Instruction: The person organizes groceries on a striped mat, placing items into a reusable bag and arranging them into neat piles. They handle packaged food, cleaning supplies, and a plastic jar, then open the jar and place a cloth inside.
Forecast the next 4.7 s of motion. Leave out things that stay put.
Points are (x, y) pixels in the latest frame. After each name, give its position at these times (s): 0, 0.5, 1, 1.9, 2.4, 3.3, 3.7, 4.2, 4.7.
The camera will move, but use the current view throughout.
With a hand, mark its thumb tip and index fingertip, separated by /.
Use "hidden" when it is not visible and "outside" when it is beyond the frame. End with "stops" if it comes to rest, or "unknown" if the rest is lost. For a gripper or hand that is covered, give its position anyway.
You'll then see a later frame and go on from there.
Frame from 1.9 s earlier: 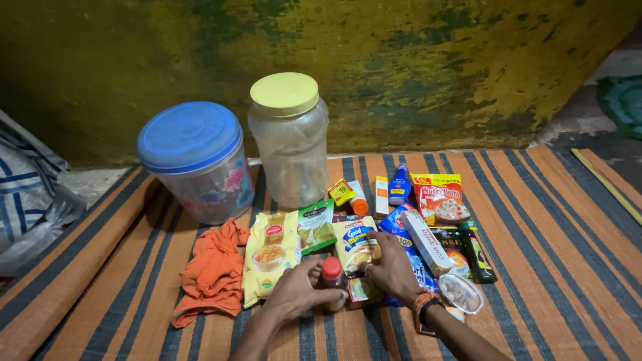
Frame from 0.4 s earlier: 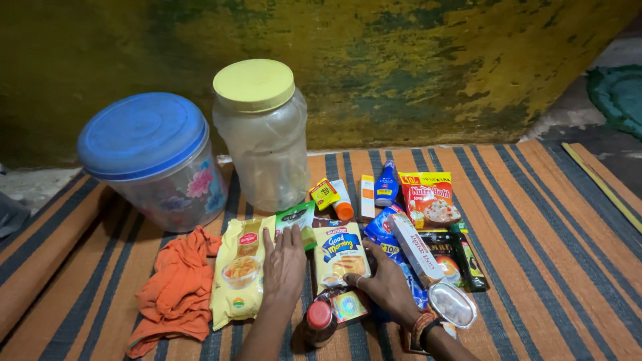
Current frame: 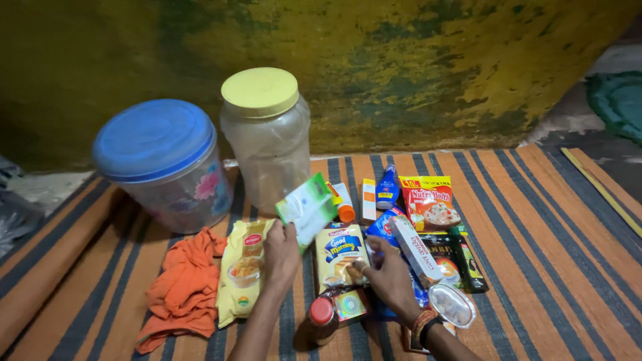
green and white packet: (308, 210) (339, 218) (341, 214) (311, 238) (297, 245) (282, 264) (288, 269) (290, 270) (303, 260)
pale yellow sooji packet: (244, 269) (244, 269) (252, 268) (250, 265) (243, 266) (229, 273) (239, 278) (228, 288) (240, 289)
left hand: (292, 224)/(295, 227) (310, 239)/(315, 234) (243, 265)/(222, 246) (275, 280)/(218, 258) (268, 277)/(210, 261) (248, 288)/(196, 263) (260, 293)/(209, 267) (283, 282)/(268, 242) (311, 294)/(295, 241)
right hand: (354, 262)/(371, 238) (354, 233)/(354, 234) (362, 226)/(358, 214) (335, 240)/(336, 232) (316, 245)/(322, 228) (310, 266)/(301, 244) (316, 270)/(308, 257) (342, 256)/(358, 228) (329, 265)/(355, 227)

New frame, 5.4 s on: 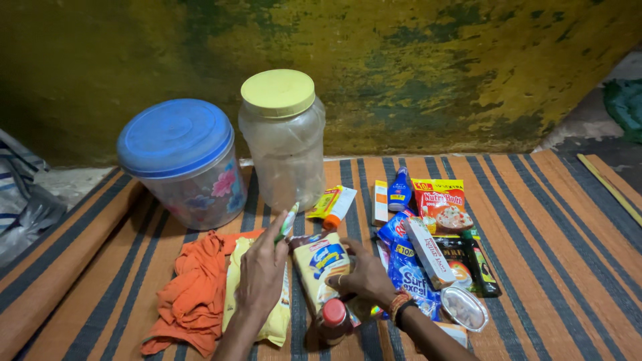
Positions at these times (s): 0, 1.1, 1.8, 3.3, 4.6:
green and white packet: (287, 223) (314, 265) (328, 258) (353, 266) (353, 266)
small yellow sachet: (324, 203) (324, 203) (324, 203) (324, 203) (363, 209)
left hand: (280, 240)/(280, 210) (318, 300)/(329, 254) (326, 288)/(328, 268) (318, 231)/(309, 213) (341, 219)/(342, 220)
right hand: (331, 282)/(342, 239) (366, 271)/(362, 255) (347, 267)/(355, 244) (364, 219)/(360, 209) (386, 216)/(381, 208)

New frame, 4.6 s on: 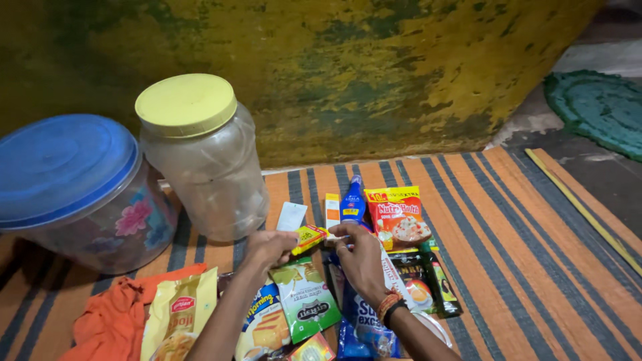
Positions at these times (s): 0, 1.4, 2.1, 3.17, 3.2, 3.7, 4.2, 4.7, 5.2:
red and yellow Nutri Health packet: (398, 218) (395, 213) (418, 209) (377, 225) (374, 228) (338, 238) (263, 235) (192, 284) (207, 343)
left hand: (293, 240)/(295, 241) (312, 240)/(309, 231) (303, 243)/(303, 231) (331, 238)/(290, 211) (334, 238)/(289, 210) (333, 258)/(328, 239) (258, 258)/(250, 246) (193, 297)/(190, 284) (203, 359)/(199, 336)
right hand: (339, 239)/(333, 229) (392, 233)/(427, 209) (425, 224)/(432, 209) (395, 238)/(393, 221) (391, 241)/(388, 223) (362, 253)/(358, 234) (373, 243)/(368, 226) (372, 241)/(368, 228) (395, 246)/(389, 234)

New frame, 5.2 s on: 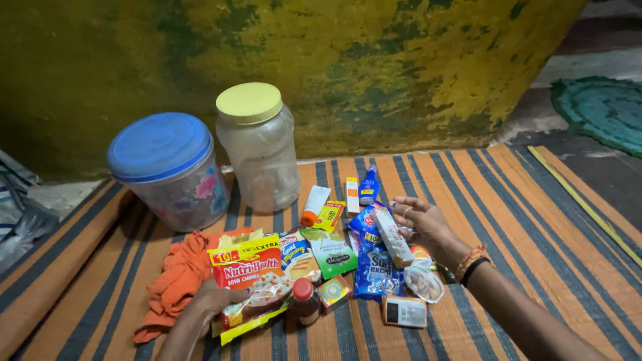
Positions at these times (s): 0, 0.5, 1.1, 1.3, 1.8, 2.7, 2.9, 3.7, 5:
red and yellow Nutri Health packet: (251, 284) (253, 325) (262, 315) stops
long white and orange box: (392, 237) (392, 237) (392, 237) (391, 232) (414, 213) (463, 242) stops
small clear oval container: (423, 283) (423, 283) (423, 283) (423, 283) (423, 283) (429, 288) (428, 288) (351, 333) (332, 328)
left hand: (248, 296)/(244, 282) (251, 323)/(207, 292) (297, 220)/(276, 202) (333, 211)/(316, 198) (360, 236)/(345, 222) (395, 293)/(384, 275) (398, 291)/(386, 274) (321, 294)/(296, 263) (318, 280)/(304, 245)
right hand: (398, 208)/(395, 202) (393, 219)/(393, 215) (406, 221)/(405, 214) (401, 234)/(403, 222) (414, 232)/(428, 210) (422, 282)/(422, 263) (427, 277)/(422, 263) (356, 317)/(351, 310) (382, 252)/(378, 247)

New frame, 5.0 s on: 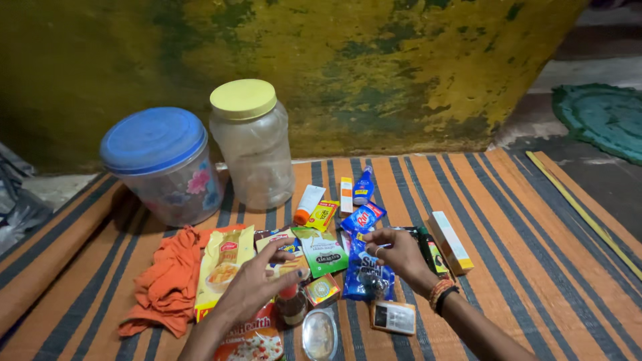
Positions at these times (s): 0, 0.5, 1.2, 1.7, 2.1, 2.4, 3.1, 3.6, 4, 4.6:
long white and orange box: (450, 242) (450, 242) (445, 223) (448, 234) (462, 234) (467, 240) (473, 242) (473, 242) (473, 242) (494, 225)
dark green slim bottle: (432, 255) (432, 255) (432, 255) (432, 255) (432, 255) (432, 255) (431, 252) (425, 280) (429, 294) (427, 299)
blue Surf Excel packet: (369, 270) (369, 270) (370, 262) (370, 262) (368, 264) (369, 264) (368, 262) (367, 245) (383, 248) (429, 247)
left hand: (301, 273)/(291, 240) (332, 229)/(328, 212) (374, 269)/(353, 240) (375, 283)/(349, 241) (378, 282)/(347, 238) (373, 273)/(339, 243) (366, 272)/(340, 246) (366, 255)/(354, 239) (381, 257)/(373, 243) (420, 251)/(415, 240)
right hand: (369, 248)/(366, 243) (411, 238)/(409, 227) (430, 243)/(433, 222) (441, 251)/(458, 229) (470, 254)/(481, 233) (475, 261)/(489, 239) (437, 275)/(437, 242) (438, 301)/(431, 265) (429, 252)/(429, 243) (497, 253)/(492, 237)

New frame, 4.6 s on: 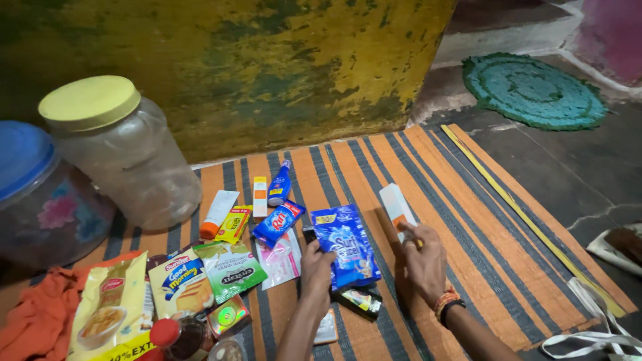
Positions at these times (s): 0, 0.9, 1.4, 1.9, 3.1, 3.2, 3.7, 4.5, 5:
long white and orange box: (400, 214) (371, 211) (258, 238) (230, 246) (249, 256) (248, 252) (240, 239) (241, 230) (247, 226)
blue Surf Excel packet: (344, 247) (384, 251) (389, 244) stops
blue Rin soap bar pack: (278, 223) (278, 223) (278, 223) (270, 219) (341, 232) (349, 243) stops
small blue Ujala bottle: (280, 185) (280, 185) (280, 185) (280, 185) (280, 185) (280, 185) (274, 184) (293, 199) (344, 190)
left hand: (334, 253)/(331, 240) (369, 226)/(361, 217) (267, 244)/(267, 243) (237, 252)/(237, 249) (255, 262)/(257, 258) (253, 261)/(258, 258) (246, 247)/(250, 242) (247, 236)/(245, 229) (252, 233)/(252, 222)
right hand: (407, 241)/(402, 225) (389, 237)/(388, 220) (302, 240)/(305, 230) (249, 253)/(249, 225) (321, 232)/(326, 222) (307, 228)/(311, 217) (270, 211)/(269, 187) (293, 213)/(301, 202) (341, 208)/(359, 188)

